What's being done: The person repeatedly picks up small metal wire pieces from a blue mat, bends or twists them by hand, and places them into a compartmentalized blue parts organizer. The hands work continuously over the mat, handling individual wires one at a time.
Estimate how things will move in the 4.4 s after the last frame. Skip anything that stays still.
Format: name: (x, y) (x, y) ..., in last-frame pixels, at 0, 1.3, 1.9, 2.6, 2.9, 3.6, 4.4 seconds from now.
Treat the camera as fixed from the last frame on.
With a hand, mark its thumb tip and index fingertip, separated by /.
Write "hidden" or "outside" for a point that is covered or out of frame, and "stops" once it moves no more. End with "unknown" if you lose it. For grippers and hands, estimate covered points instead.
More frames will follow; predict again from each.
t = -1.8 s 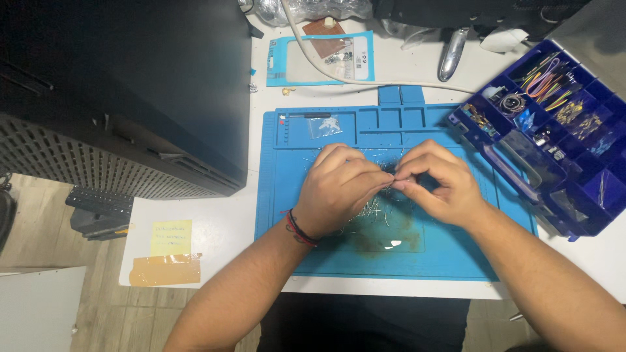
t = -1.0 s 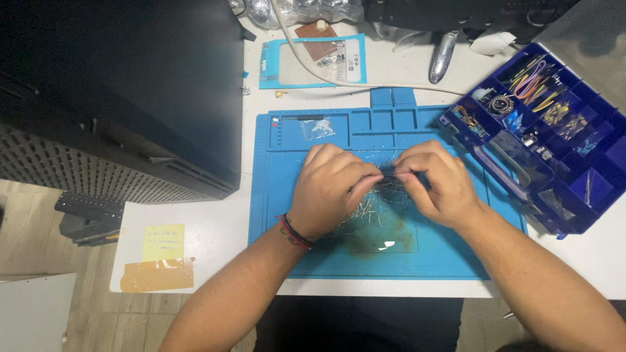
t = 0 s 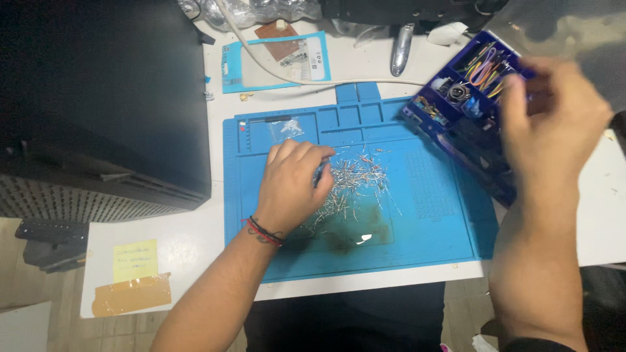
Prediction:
small metal wire piece: hidden (349, 164) (354, 171) (353, 172) (354, 174) (357, 176) (358, 178)
left hand: (325, 166)/(333, 156) (343, 166)/(340, 163) (346, 173)/(346, 164) (348, 174)/(348, 176) (351, 176)/(352, 174) (352, 181)/(355, 180) (354, 183)/(358, 180)
right hand: (510, 82)/(517, 67) (350, 189)/(354, 161) (357, 172)/(359, 170) (356, 173)/(358, 172) (358, 175)/(359, 173) (357, 173)/(362, 168) (357, 177)/(361, 176)

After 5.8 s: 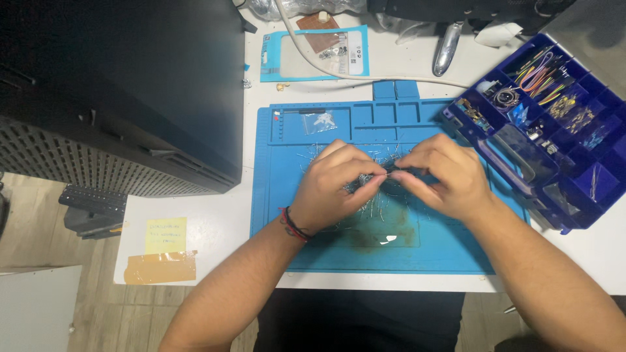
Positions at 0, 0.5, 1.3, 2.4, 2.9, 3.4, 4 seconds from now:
left hand: (382, 176)/(386, 173) (381, 176)/(381, 176) (376, 173)/(377, 174) (378, 175)/(379, 173) (378, 171)/(379, 168) (380, 176)/(383, 170) (374, 165)/(377, 165)
right hand: (392, 171)/(396, 165) (397, 175)/(397, 176) (392, 176)/(395, 178) (391, 173)/(392, 174) (387, 182)/(391, 147) (380, 184)/(383, 146) (553, 102)/outside

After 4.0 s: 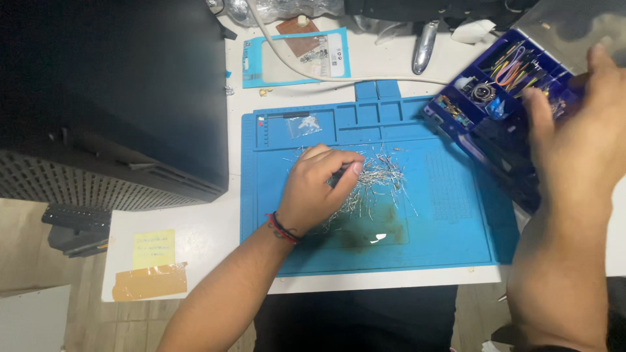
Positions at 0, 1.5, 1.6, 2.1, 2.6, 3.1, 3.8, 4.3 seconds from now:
small metal wire piece: hidden hidden (368, 175) (371, 169) (368, 165) (369, 165) (382, 154) hidden
left hand: (357, 166)/(361, 166) (346, 170)/(358, 162) (347, 169)/(358, 161) (367, 180)/(367, 165) (360, 170)/(361, 165) (360, 170)/(364, 165) (353, 168)/(356, 163) (354, 171)/(355, 170)
right hand: (526, 94)/(594, 50) (372, 186)/(377, 175) (373, 179)/(381, 173) (373, 168)/(377, 169) (374, 164)/(373, 162) (372, 168)/(371, 163) (384, 156)/(389, 156) (534, 94)/(545, 105)

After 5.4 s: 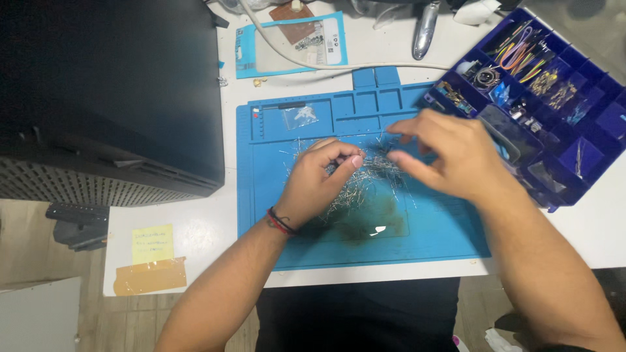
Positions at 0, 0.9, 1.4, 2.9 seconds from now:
left hand: (359, 158)/(363, 160) (360, 164)/(363, 153) (361, 164)/(366, 159) (339, 148)/(356, 152)
right hand: (394, 150)/(396, 131) (372, 169)/(369, 150) (370, 160)/(369, 154) (376, 155)/(378, 151)

